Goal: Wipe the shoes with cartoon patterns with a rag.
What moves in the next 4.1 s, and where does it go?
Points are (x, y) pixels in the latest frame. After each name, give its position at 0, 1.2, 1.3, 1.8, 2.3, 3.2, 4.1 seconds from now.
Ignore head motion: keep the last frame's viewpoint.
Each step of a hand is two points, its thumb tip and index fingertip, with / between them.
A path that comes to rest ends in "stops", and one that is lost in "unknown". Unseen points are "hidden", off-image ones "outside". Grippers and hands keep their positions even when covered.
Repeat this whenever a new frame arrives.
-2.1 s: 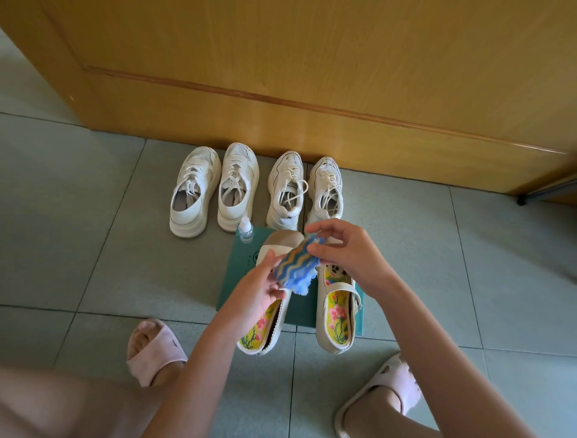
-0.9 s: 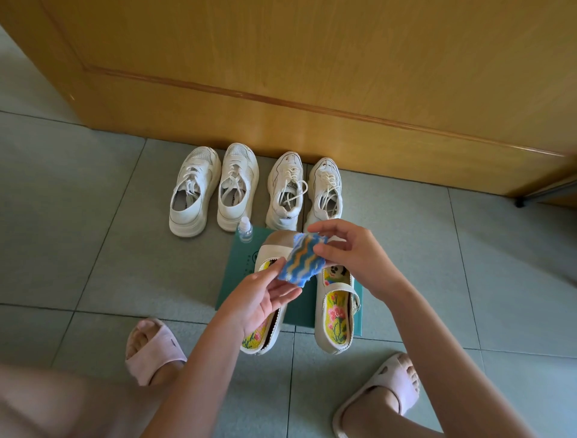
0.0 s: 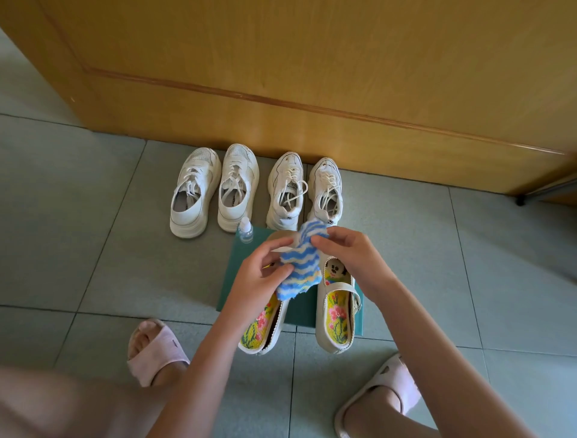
blue and white wavy-striped rag: (301, 263) (299, 268) (299, 267) (303, 263) (298, 262) (294, 266) (318, 230)
cream strap shoe with brown toe (left foot): (271, 304) (271, 304) (271, 304) (271, 304) (271, 304) (271, 304) (277, 279)
yellow cartoon insole (left foot): (260, 325) (260, 325) (260, 325) (260, 325) (260, 325) (260, 325) (277, 271)
left hand: (294, 265)/(295, 241) (287, 255)/(295, 240) (288, 255)/(295, 239) (287, 250)/(288, 249) (279, 263)/(287, 250) (291, 260)/(282, 239) (288, 284)/(257, 260)
right hand: (312, 240)/(309, 244) (312, 243)/(306, 256) (312, 241)/(300, 260) (315, 250)/(316, 243) (323, 262)/(312, 259) (306, 260)/(305, 258) (318, 221)/(322, 228)

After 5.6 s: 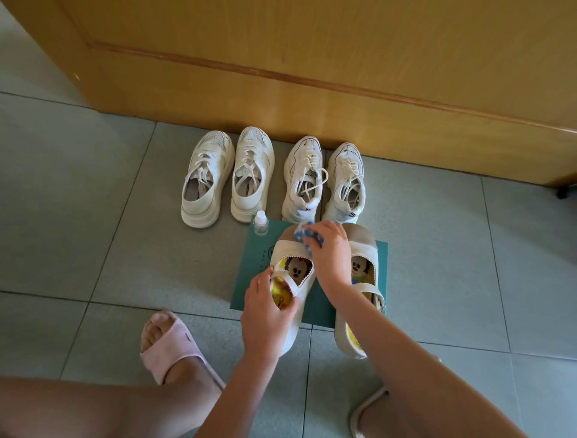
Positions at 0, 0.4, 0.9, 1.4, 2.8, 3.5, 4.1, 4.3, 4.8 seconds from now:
blue and white wavy-striped rag: (307, 236) (316, 231) (311, 240) (306, 232) (282, 250) (272, 254) (280, 225) (272, 235) (296, 259)
cream strap shoe with brown toe (left foot): (292, 275) (293, 276) (293, 276) (292, 276) (289, 284) (284, 289) (289, 281) stops
right hand: (310, 238)/(306, 230) (318, 230)/(318, 223) (311, 242)/(310, 234) (305, 217)/(307, 225) (285, 256)/(278, 252) (275, 250)/(267, 251) (292, 222)/(281, 213) (282, 231)/(270, 225) (291, 258)/(283, 252)

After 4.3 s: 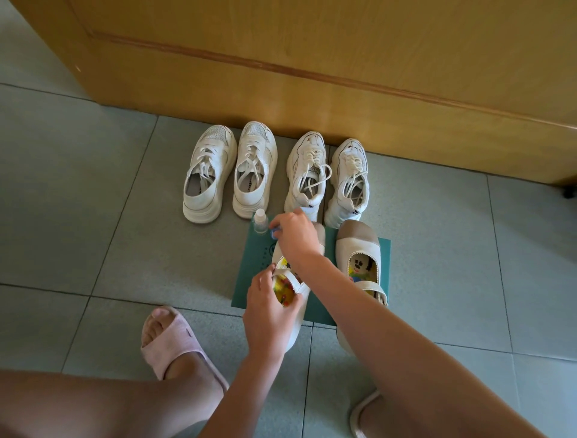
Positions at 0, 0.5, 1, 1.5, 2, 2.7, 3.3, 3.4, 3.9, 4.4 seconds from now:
blue and white wavy-striped rag: (274, 232) (298, 256) (319, 235) (326, 219) (308, 273) (288, 353) (285, 387) (299, 375) (314, 297) (260, 282)
cream strap shoe with brown toe (left foot): (289, 282) (294, 280) (294, 279) (289, 281) (287, 285) (289, 284) (293, 287) (292, 287) (286, 302) (286, 302)
yellow cartoon insole (left foot): (284, 289) (284, 289) (296, 270) (279, 282) (273, 295) (277, 299) (283, 302) (283, 302) (278, 319) (278, 319)
left hand: (300, 290)/(275, 265) (302, 289)/(277, 265) (293, 278)/(277, 266) (277, 273)/(270, 272) (274, 274)/(269, 267) (277, 275)/(270, 273) (284, 273)/(275, 273) (284, 273)/(274, 272) (272, 264)/(281, 267) (250, 267)/(272, 264)
right hand: (285, 228)/(273, 221) (294, 256)/(286, 249) (321, 237)/(319, 223) (327, 220)/(325, 207) (309, 280)/(305, 262) (283, 355)/(281, 336) (286, 386)/(284, 372) (304, 372)/(305, 358) (325, 293)/(336, 277) (257, 270)/(265, 258)

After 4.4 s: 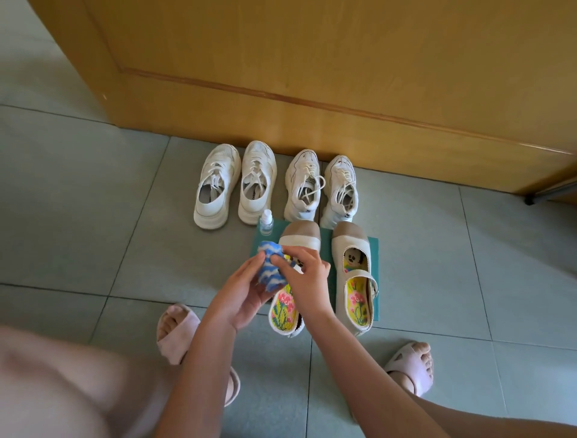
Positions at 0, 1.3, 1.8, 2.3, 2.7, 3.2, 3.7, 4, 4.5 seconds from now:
blue and white wavy-striped rag: (271, 266) (254, 266) (296, 231) (311, 220) (303, 235) (286, 256) (292, 259) (293, 252) (309, 231)
cream strap shoe with brown toe (left foot): (288, 289) (298, 275) (308, 280) stops
yellow cartoon insole (left foot): (285, 303) (301, 280) (315, 285) (313, 283) stops
left hand: (264, 253)/(279, 253) (252, 254)/(243, 254) (302, 224)/(293, 221) (310, 220)/(308, 215) (306, 239)/(303, 233) (288, 250)/(284, 250) (296, 256)/(291, 255) (296, 247)/(293, 246) (311, 231)/(309, 224)
right hand: (269, 256)/(275, 246) (281, 284)/(314, 243) (294, 289)/(322, 249) stops

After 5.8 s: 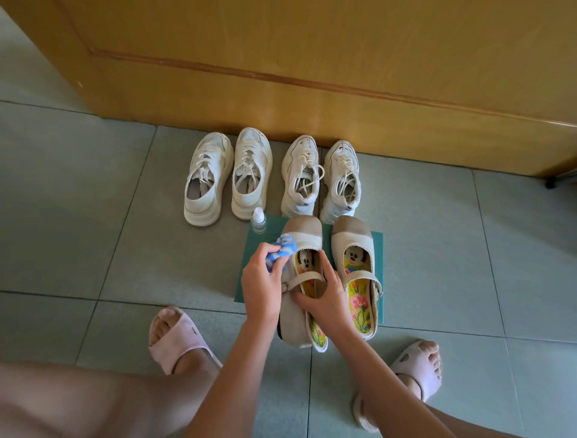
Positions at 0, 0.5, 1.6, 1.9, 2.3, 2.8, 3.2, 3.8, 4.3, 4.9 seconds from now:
blue and white wavy-striped rag: (281, 250) (268, 289) (244, 307) (258, 289) (263, 270) (260, 271) stops
yellow cartoon insole (left foot): (308, 286) (305, 285) (304, 286) (303, 285) (303, 285) (300, 288) (302, 299) (304, 296) (305, 298) (300, 296)
left hand: (285, 253)/(280, 252) (272, 283)/(267, 279) (243, 298)/(237, 295) (255, 278)/(248, 275) (259, 259)/(254, 251) (249, 268)/(243, 256) (243, 266)/(244, 265) (294, 317)/(290, 313) (295, 322)/(285, 319) (296, 325)/(286, 321)
right hand: (290, 291)/(320, 249) (287, 287)/(319, 245) (280, 290)/(317, 245) (282, 288)/(318, 246) (289, 287)/(326, 255) (280, 296)/(320, 260) (309, 300)/(313, 282) (306, 307)/(315, 317) (313, 318)/(323, 319) (310, 313)/(317, 316)

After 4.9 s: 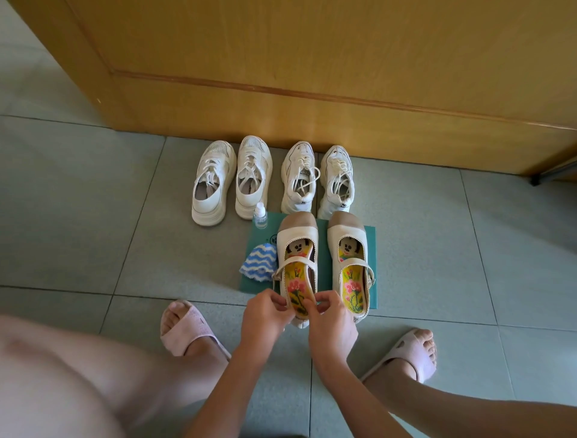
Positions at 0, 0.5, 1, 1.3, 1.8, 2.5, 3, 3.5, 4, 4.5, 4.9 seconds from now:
cream strap shoe with brown toe (left foot): (298, 267) (297, 267) (297, 266) (297, 266) (298, 264) (298, 264) (298, 264) (298, 264) (298, 264) (299, 258) (298, 253)
yellow cartoon insole (left foot): (298, 280) (297, 279) (298, 278) (298, 278) (300, 275) (300, 275) (300, 275) (300, 275) (300, 275) (305, 267) (300, 248)
yellow cartoon insole (right foot): (352, 277) (352, 277) (352, 277) (352, 277) (352, 277) (353, 276) (356, 277) (351, 276) (352, 276) (351, 276) (350, 250)
left hand: (296, 308)/(287, 304) (293, 306)/(286, 301) (289, 306)/(286, 302) (287, 304)/(285, 301) (307, 280)/(304, 274) (349, 294)/(342, 291) (353, 295)/(337, 286) (345, 303)/(337, 292) (347, 300)/(338, 291) (318, 275)/(290, 247) (321, 268)/(277, 243)
right hand: (309, 296)/(315, 299) (306, 298)/(314, 300) (314, 286)/(322, 277) (312, 281)/(317, 276) (348, 274)/(356, 276) (351, 285)/(361, 287) (358, 295)/(365, 292) (353, 296)/(363, 293) (349, 293)/(373, 283) (347, 262)/(384, 257) (329, 264)/(374, 245)

